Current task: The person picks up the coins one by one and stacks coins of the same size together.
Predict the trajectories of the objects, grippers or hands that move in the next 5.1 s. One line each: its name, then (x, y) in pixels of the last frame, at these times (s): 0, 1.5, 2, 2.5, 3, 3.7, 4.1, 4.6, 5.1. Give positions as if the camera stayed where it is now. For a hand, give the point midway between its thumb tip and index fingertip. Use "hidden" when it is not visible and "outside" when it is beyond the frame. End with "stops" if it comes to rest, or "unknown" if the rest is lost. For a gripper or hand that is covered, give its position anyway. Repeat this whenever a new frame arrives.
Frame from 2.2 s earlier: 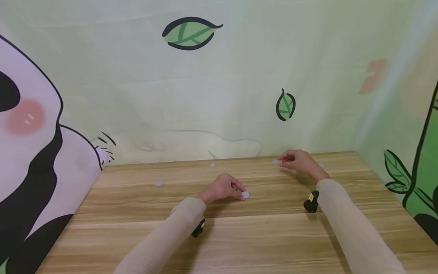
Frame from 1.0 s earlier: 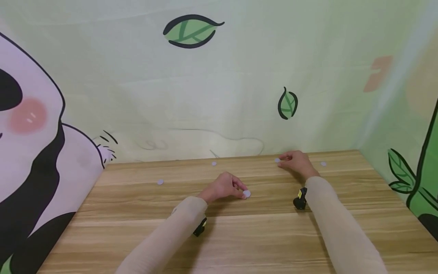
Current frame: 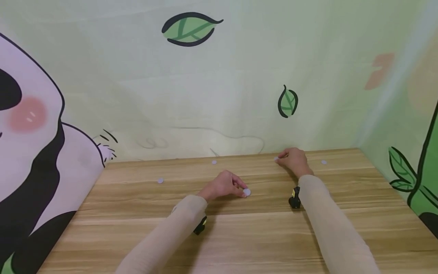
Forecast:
medium silver coin: (276, 159) (277, 161) (277, 161) (277, 161) (278, 159) (277, 162) (275, 165) stops
right hand: (271, 158) (272, 157) (270, 160) (272, 159) (272, 158) (271, 161) (268, 164) stops

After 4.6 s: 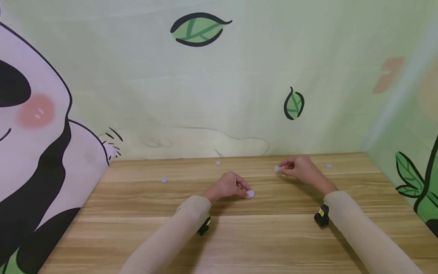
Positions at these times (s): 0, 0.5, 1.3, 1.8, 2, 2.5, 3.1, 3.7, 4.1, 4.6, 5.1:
medium silver coin: (277, 169) (277, 169) (276, 177) (275, 186) (273, 189) (269, 193) stops
right hand: (272, 167) (272, 168) (270, 174) (269, 183) (267, 185) (263, 189) stops

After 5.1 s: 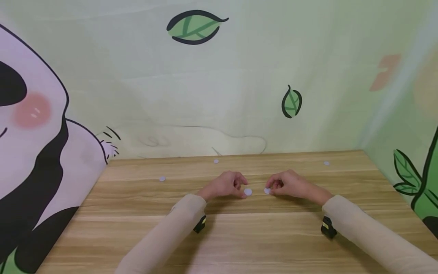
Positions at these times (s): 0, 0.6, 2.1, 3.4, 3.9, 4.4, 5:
left hand: (241, 187) (201, 174) (161, 175) (165, 174) stops

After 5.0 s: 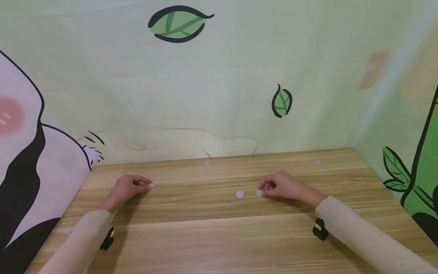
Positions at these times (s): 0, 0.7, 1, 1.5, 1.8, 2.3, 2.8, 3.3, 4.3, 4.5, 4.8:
medium silver coin: (151, 185) (152, 185) (153, 185) (155, 183) (156, 183) (161, 181) (168, 178) (177, 180) (204, 182) (210, 182) (217, 182)
left hand: (156, 181) (156, 181) (156, 181) (157, 179) (159, 179) (162, 178) (170, 176) (178, 178) (202, 179) (208, 179) (215, 179)

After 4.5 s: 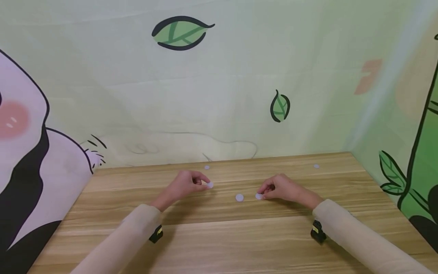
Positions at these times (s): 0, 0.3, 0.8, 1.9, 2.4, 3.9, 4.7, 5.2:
medium silver coin: (210, 185) (217, 185) (227, 186) (250, 190) (256, 195) stops
left hand: (208, 182) (215, 182) (223, 183) (245, 187) (250, 192) stops
right hand: (254, 191) (254, 191) (255, 191) (255, 191) (256, 191) (257, 190) (272, 175) (300, 162)

